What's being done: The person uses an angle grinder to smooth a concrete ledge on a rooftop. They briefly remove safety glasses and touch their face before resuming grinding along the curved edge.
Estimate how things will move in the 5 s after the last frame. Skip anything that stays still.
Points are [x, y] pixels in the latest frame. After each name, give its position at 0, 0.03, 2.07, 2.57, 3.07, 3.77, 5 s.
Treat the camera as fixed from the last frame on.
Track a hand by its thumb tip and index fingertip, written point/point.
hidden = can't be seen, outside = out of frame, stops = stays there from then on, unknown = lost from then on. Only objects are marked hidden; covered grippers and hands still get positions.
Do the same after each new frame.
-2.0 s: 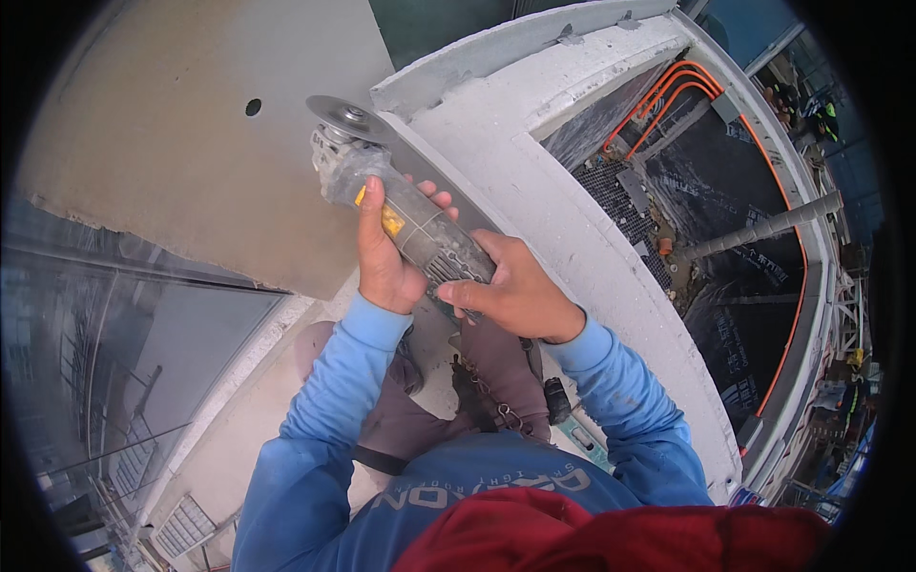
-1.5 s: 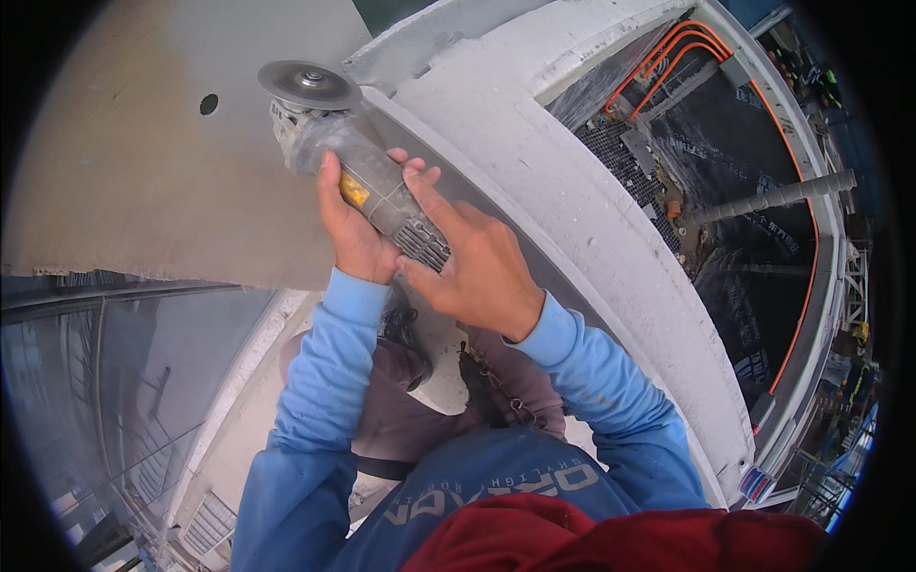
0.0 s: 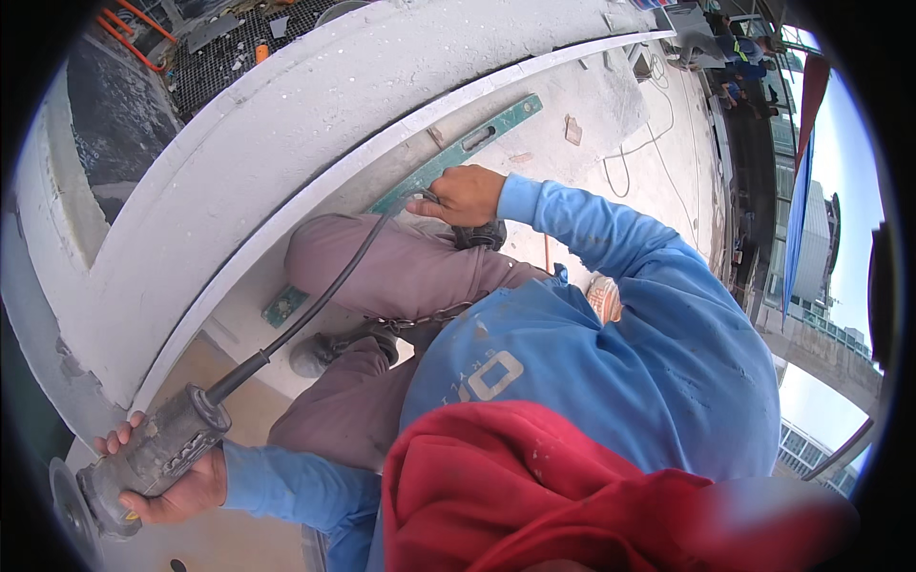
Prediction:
grey corded angle grinder with yellow label: [147, 460] [147, 463] [164, 454] [170, 466] [184, 433] [191, 443] [172, 438]
left hand: [125, 501]/[102, 440] [126, 503]/[103, 444] [144, 496]/[115, 440] [162, 499]/[128, 457] [166, 466]/[139, 427] [174, 457]/[167, 423] [170, 446]/[163, 411]

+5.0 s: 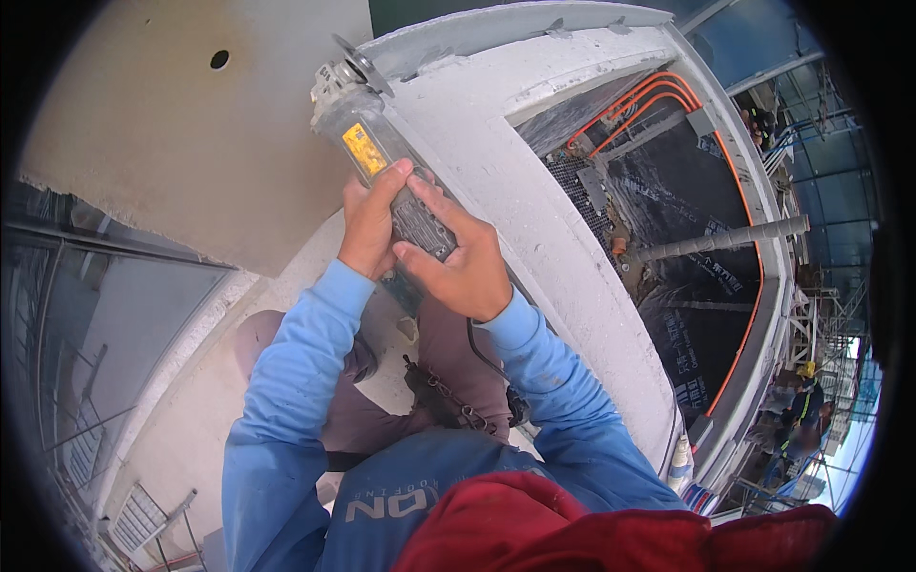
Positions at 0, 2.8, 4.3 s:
grey corded angle grinder with yellow label: [379, 157] [537, 191] [537, 191]
left hand: [397, 161]/[411, 163] [729, 163]/[779, 146] [694, 558]/[751, 570]
right hand: [405, 255]/[415, 185] [826, 345]/[838, 300] [780, 487]/[813, 476]

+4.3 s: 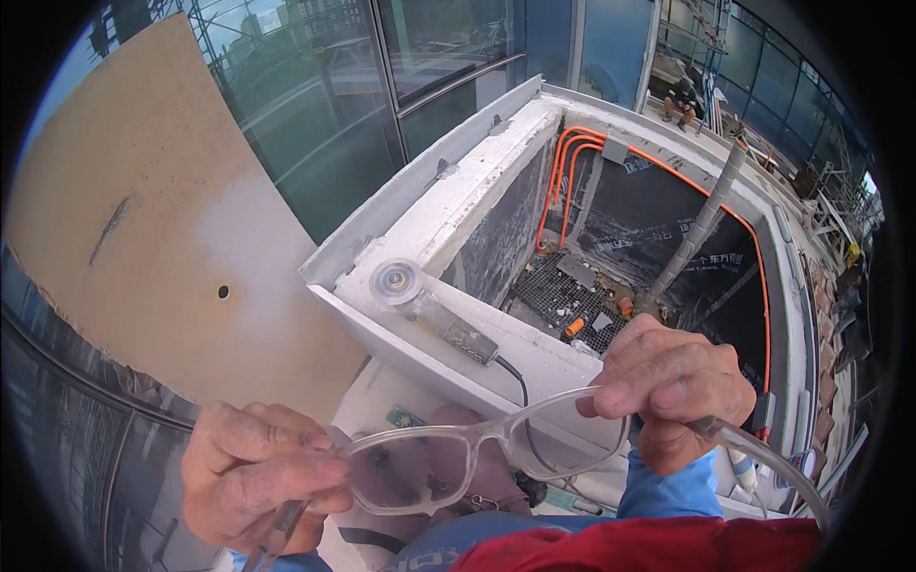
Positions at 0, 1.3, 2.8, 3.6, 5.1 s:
grey corded angle grinder with yellow label: [437, 317] [437, 317] [437, 317] [444, 313] [356, 352]
left hand: [371, 464]/[336, 439] [350, 512]/[304, 495] unknown
right hand: [608, 433]/[630, 398] [586, 434]/[598, 411] unknown

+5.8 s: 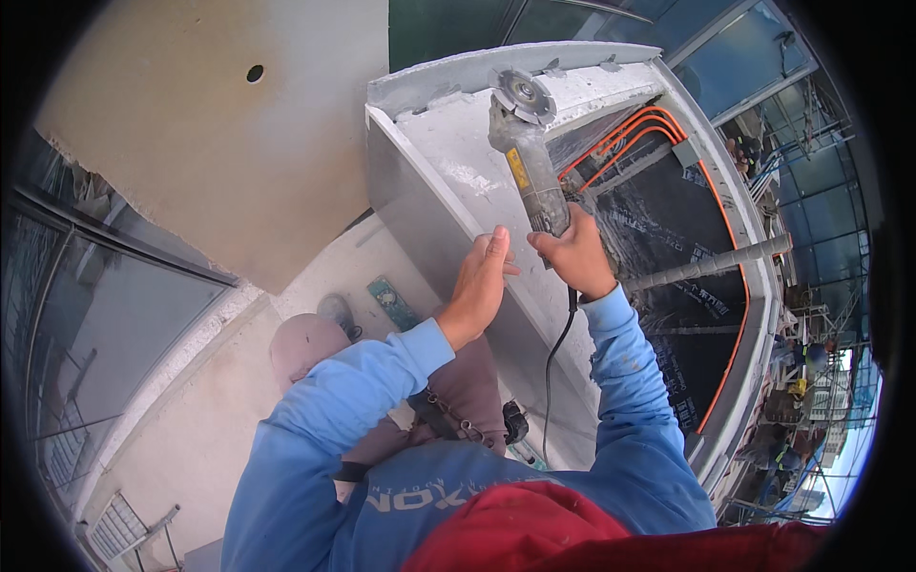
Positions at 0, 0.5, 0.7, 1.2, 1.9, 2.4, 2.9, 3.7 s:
grey corded angle grinder with yellow label: [532, 169] [512, 176] [491, 181] [489, 176] [413, 167] [384, 181] stops
left hand: [492, 225]/[507, 242] [471, 223]/[481, 239] [474, 223]/[483, 238] [461, 223]/[472, 236] [431, 175]/[450, 186] [405, 178]/[414, 192] [410, 174]/[418, 182] [412, 182]/[416, 189]
right hand: [532, 241]/[550, 231] [525, 242]/[536, 231] [520, 242]/[537, 230] [515, 237]/[533, 226] [436, 248]/[433, 226] [402, 253]/[427, 205] [405, 239]/[424, 206] [402, 237]/[417, 218]

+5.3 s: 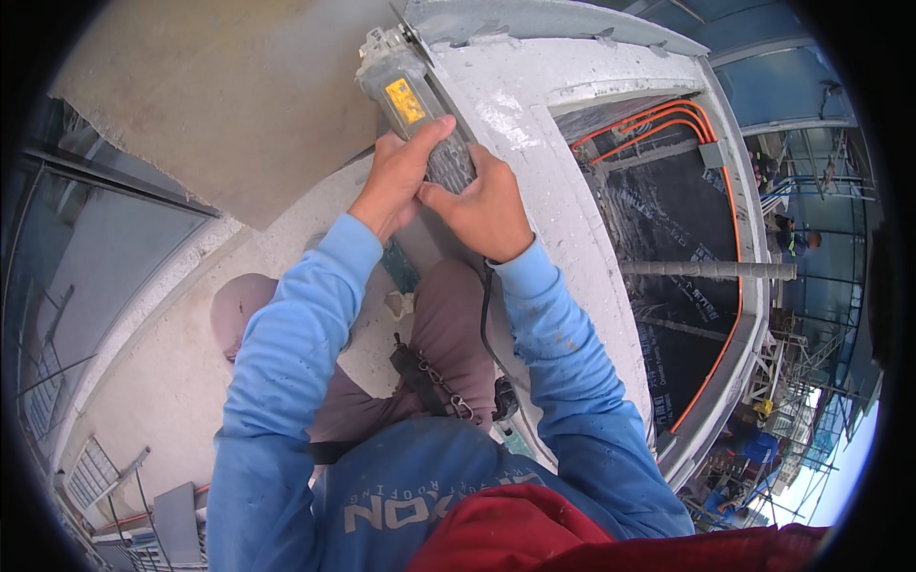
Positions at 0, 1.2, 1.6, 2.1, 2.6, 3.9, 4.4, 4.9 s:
left hand: [449, 121]/[449, 130] [446, 115]/[448, 129] [445, 107]/[447, 121] [439, 105]/[441, 120] [442, 106]/[447, 119] [435, 106]/[436, 118] [427, 110]/[433, 123] [415, 110]/[426, 126]

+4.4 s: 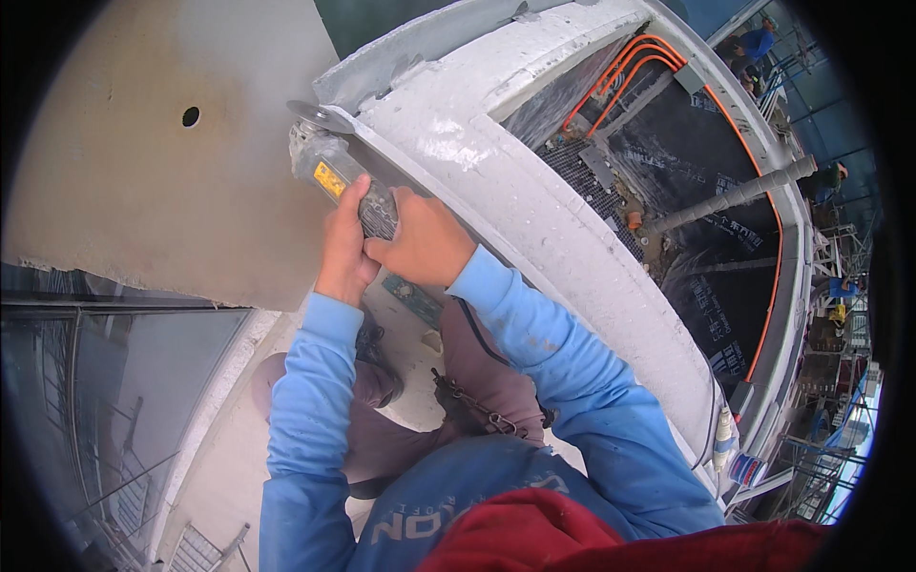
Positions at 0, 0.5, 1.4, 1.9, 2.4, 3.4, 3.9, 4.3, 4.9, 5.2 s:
grey corded angle grinder with yellow label: [343, 177] [339, 180] [334, 174] [333, 171] [342, 175] [352, 182] [348, 177] [346, 171] [353, 181] [361, 191]
left hand: [362, 176]/[376, 182] [353, 180]/[373, 187] [346, 173]/[363, 177] [347, 168]/[361, 173] [365, 173]/[379, 182] [378, 177]/[394, 184] [375, 171]/[390, 178] [373, 167]/[386, 175] [382, 179]/[395, 186] [388, 187]/[403, 194]
right hand: [376, 246]/[399, 207] [376, 249]/[393, 217] [370, 236]/[391, 212] [367, 234]/[387, 208] [379, 243]/[399, 215] [387, 250]/[412, 235] [383, 243]/[412, 229] [381, 234]/[405, 220] [390, 251]/[415, 234] [399, 261]/[423, 243]

